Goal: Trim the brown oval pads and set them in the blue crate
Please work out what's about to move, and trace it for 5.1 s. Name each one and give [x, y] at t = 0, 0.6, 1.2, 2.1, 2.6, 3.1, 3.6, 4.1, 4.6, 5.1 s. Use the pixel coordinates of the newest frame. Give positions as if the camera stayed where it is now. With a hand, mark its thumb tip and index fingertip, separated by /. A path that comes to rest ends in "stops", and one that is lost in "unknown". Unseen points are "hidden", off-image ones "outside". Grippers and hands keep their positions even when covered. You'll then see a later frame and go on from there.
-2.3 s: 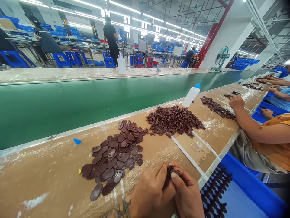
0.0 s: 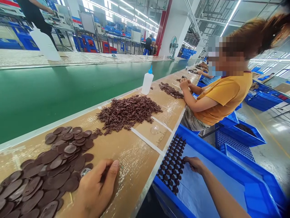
small brown molded piece: hidden hidden [132, 123] [124, 173] [146, 151] [164, 133] [158, 128] [157, 128] [159, 126] [158, 125]
left hand: [117, 165]/[115, 170] [109, 170]/[111, 180] [81, 171]/[95, 165] [121, 180]/[129, 173] unknown
right hand: [185, 155]/[186, 157] [142, 119]/[144, 119] [131, 127]/[133, 124] [129, 165]/[129, 166] unknown

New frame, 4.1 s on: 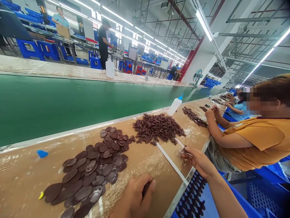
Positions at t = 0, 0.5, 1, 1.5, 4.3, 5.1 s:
small brown molded piece: [184, 151] [185, 149] [184, 149] [190, 150] [145, 172] [147, 173]
brown oval pad: [145, 188] [146, 188] [146, 188] hidden [141, 170] [143, 173]
left hand: [153, 181]/[151, 193] [153, 182]/[150, 194] [154, 182]/[150, 194] [150, 181]/[154, 170] unknown
right hand: [184, 148]/[184, 150] [185, 146]/[185, 149] [184, 146]/[184, 149] [193, 149]/[191, 151] [148, 172]/[144, 168] [148, 174]/[143, 171]

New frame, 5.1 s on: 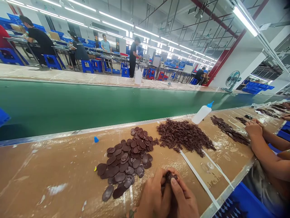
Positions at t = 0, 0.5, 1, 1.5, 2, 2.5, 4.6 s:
small brown molded piece: [171, 177] [174, 179] [175, 179] [175, 181] [176, 182] [178, 182] hidden
brown oval pad: [167, 176] [170, 179] [171, 179] [171, 182] [172, 183] [173, 183] hidden
left hand: [169, 180]/[170, 180] [170, 183]/[172, 182] [173, 188]/[175, 183] [173, 191]/[173, 186] [173, 191]/[173, 190] [174, 192]/[176, 187] [177, 191]/[174, 186]
right hand: [173, 178]/[167, 174] [176, 179]/[171, 173] [177, 179]/[173, 174] [177, 180]/[173, 177] [178, 181]/[174, 178] [180, 184]/[176, 183] unknown

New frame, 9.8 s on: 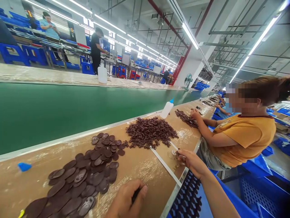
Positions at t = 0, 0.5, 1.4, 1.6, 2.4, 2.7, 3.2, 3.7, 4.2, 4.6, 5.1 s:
small brown molded piece: [178, 153] [176, 151] [176, 150] [176, 150] [182, 153] [182, 157] [179, 164] [175, 162] [175, 165] [175, 163] [168, 181]
brown oval pad: [136, 194] [137, 194] [138, 196] [138, 196] [139, 194] [138, 195] [139, 194] [139, 194] [139, 195] [139, 195] [143, 184]
left hand: [146, 186]/[142, 200] [145, 187]/[142, 200] [146, 188]/[142, 200] [145, 188]/[142, 200] [145, 189]/[143, 199] [146, 188]/[144, 200] [146, 190]/[144, 202] [145, 190]/[144, 201] [146, 191]/[144, 201] [144, 191]/[145, 199] [148, 184]/[149, 184]
right hand: [177, 149]/[177, 153] [176, 149]/[176, 153] [176, 148]/[176, 150] [176, 148]/[177, 151] [185, 153]/[183, 155] [186, 155]/[181, 158] [178, 161]/[185, 169] [175, 163]/[182, 168] [176, 165]/[180, 168] [175, 164]/[182, 167] [170, 179]/[171, 192]

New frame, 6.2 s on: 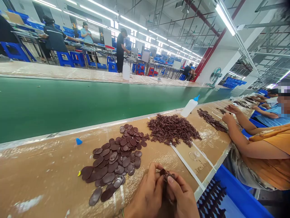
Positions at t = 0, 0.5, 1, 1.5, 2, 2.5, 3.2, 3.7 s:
brown oval pad: [163, 173] [162, 175] [161, 175] [161, 177] [160, 176] [160, 177] [162, 179] [163, 178]
left hand: [165, 176]/[164, 173] [162, 177]/[161, 168] [159, 178]/[161, 177] [160, 182]/[161, 180] [162, 184]/[162, 179] [162, 186]/[166, 180] [165, 185]/[168, 178] [166, 186]/[168, 178]
right hand: [170, 177]/[166, 178] [167, 177]/[163, 174] [166, 179]/[162, 172] [164, 180]/[160, 173] [163, 179]/[159, 173] [165, 179]/[162, 173] [167, 179]/[164, 176] [168, 180]/[165, 172]

